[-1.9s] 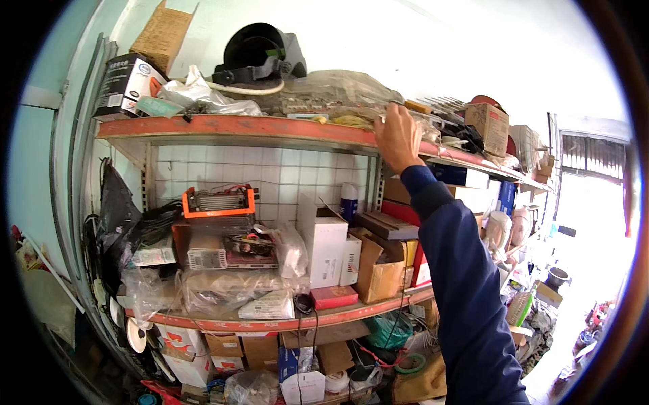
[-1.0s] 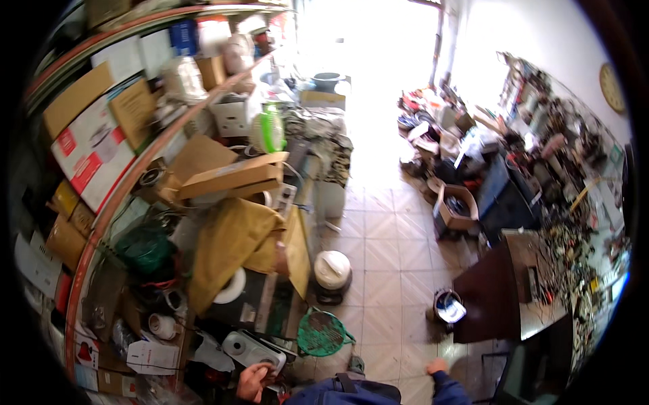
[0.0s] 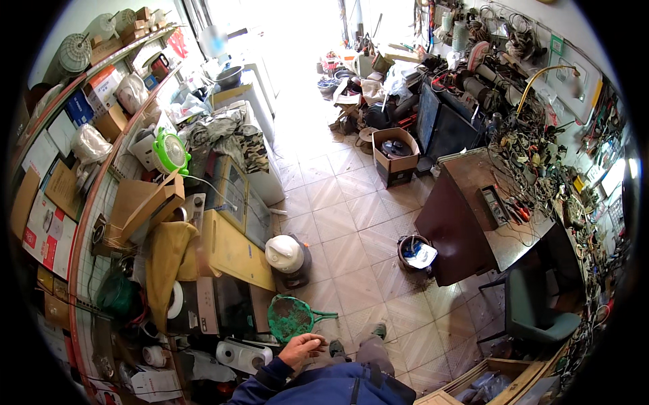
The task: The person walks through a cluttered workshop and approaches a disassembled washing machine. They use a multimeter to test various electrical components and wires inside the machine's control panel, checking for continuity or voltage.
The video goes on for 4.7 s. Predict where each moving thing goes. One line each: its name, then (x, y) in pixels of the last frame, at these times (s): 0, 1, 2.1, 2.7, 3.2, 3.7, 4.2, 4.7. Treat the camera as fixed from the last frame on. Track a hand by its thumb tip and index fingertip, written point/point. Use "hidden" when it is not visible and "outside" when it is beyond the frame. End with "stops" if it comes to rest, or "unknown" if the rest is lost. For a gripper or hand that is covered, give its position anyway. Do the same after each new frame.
left hand: (317, 340)/(323, 339) (420, 298)/(421, 298) (451, 199)/(456, 203) (405, 228)/(409, 227) (324, 194)/(329, 193) (325, 153)/(329, 153) (311, 126)/(314, 125) (282, 97)/(285, 97)
right hand: (392, 379)/(391, 382) (437, 384)/(435, 388) (512, 313)/(515, 309) (480, 258)/(480, 254) (427, 233)/(429, 231) (398, 178)/(400, 179) (363, 134)/(365, 135) (361, 137)/(365, 140)

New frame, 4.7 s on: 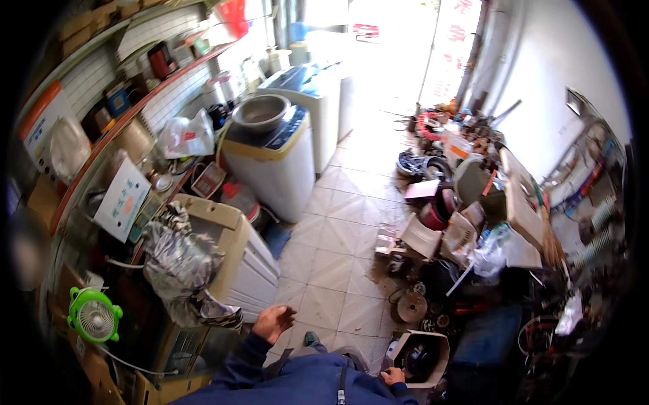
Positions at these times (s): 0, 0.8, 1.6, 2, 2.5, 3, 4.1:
left hand: (282, 310)/(288, 310) (285, 225)/(289, 223) (306, 132)/(309, 133) (344, 108)/(347, 109) (348, 89)/(350, 90) (354, 73)/(356, 74) (345, 64)/(345, 64)
right hand: (379, 373)/(384, 372) (398, 226)/(403, 230) (390, 213)/(392, 218) (400, 193)/(401, 195) (397, 132)/(397, 135) (406, 127)/(408, 129) (392, 92)/(393, 95)

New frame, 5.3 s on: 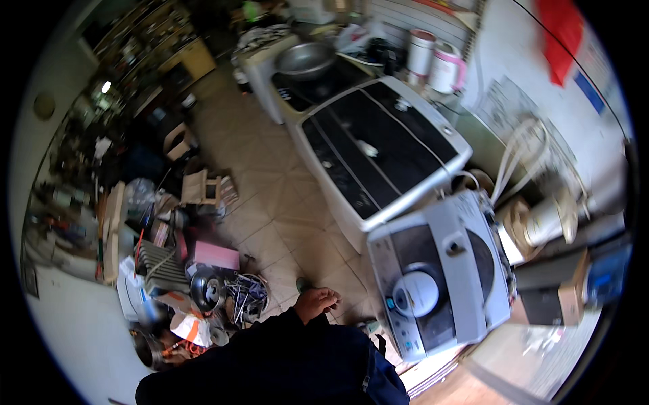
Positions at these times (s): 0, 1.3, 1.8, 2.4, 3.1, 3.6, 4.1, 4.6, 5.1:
left hand: (332, 298)/(337, 300) (182, 151)/(186, 151) (165, 103)/(168, 103) (171, 82)/(173, 82) (166, 70)/(167, 70) (161, 72)/(162, 72) (154, 74)/(154, 75) stops
right hand: (373, 364)/(373, 366) (266, 135)/(268, 138) (252, 122)/(256, 123) (224, 76)/(225, 76) (213, 68)/(216, 67) (207, 54)/(208, 53) (171, 71)/(172, 71) (143, 97)/(144, 96) (138, 96)/(138, 97)

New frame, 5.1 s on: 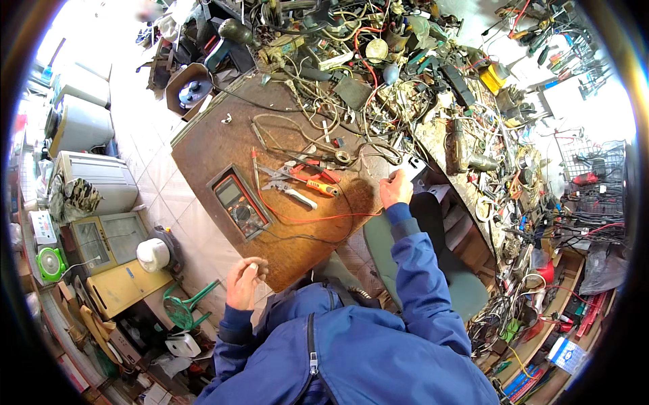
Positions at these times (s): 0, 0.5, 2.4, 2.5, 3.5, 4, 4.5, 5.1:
multimeter in a dark open case: (239, 204) (239, 204) (239, 204) (239, 204) (241, 204) (240, 210) (204, 233) (104, 305)
black test lead with probe: (324, 240) (324, 240) (324, 240) (324, 240) (315, 239) (316, 232) (305, 274) (299, 246)
clear reading glasses: (370, 170) (308, 270) hidden hidden hidden hidden hidden hidden
left hand: (253, 266)/(260, 261) (279, 236)/(282, 226) unknown
right hand: (386, 180)/(392, 179) (362, 247)/(361, 234) unknown

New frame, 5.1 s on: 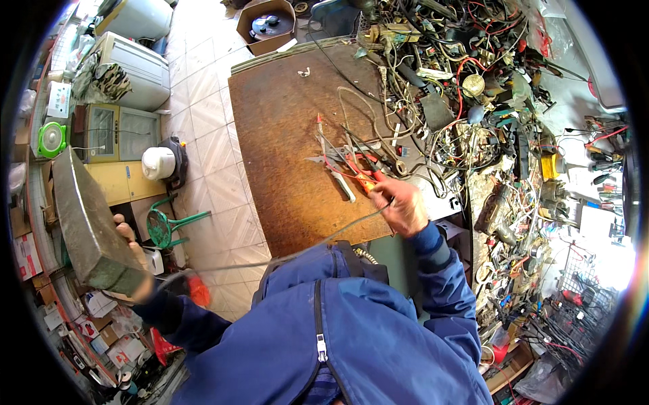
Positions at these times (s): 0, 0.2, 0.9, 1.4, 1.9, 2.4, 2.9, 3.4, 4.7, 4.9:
multimeter in a dark open case: (96, 225) (83, 248) (79, 271) (218, 180) (279, 163) stops
red test lead with probe: (337, 157) (337, 157) (344, 162) (377, 168) (452, 88) (436, 19) (427, 136) (345, 121) (365, 121) (365, 121)
black test lead with probe: (330, 237) (324, 235) (319, 235) (317, 231) stops
left hand: (92, 259)/(103, 213) (84, 280)/(89, 239) (81, 299)/(89, 264) (205, 203)/(201, 188) (277, 178)/(263, 159) (367, 227)/(355, 218) (363, 193)/(364, 201) (332, 156)/(343, 173) (254, 213)/(260, 214) (254, 215)/(261, 215)
right hand: (372, 197)/(376, 195) (361, 195)/(363, 193) (361, 189)/(361, 180) (385, 171)/(382, 165) (487, 150)/(467, 118) (457, 43)/(433, 19) (486, 104)/(482, 90) (356, 220)/(350, 222) (309, 195)/(311, 189) (307, 189)/(310, 185)

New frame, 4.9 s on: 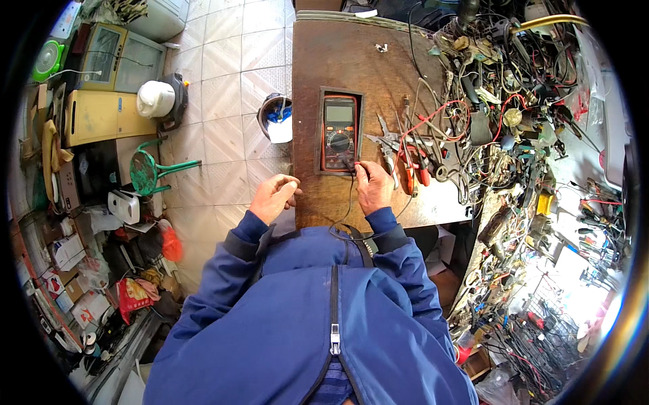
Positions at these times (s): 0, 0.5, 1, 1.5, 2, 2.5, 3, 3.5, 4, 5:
left hand: (293, 183)/(297, 183) (314, 175)/(312, 168) (315, 175)/(313, 169) (315, 174)/(314, 169) (315, 168)/(312, 162) (318, 157)/(311, 146) stops
right hand: (358, 167)/(361, 164) (359, 166)/(363, 166) (358, 164)/(361, 164) (358, 162)/(364, 167) (355, 163)/(369, 165) (342, 150)/(349, 142) (348, 148)/(343, 142) (337, 149)/(343, 145) (338, 147)/(344, 144) (330, 130)/(346, 127)

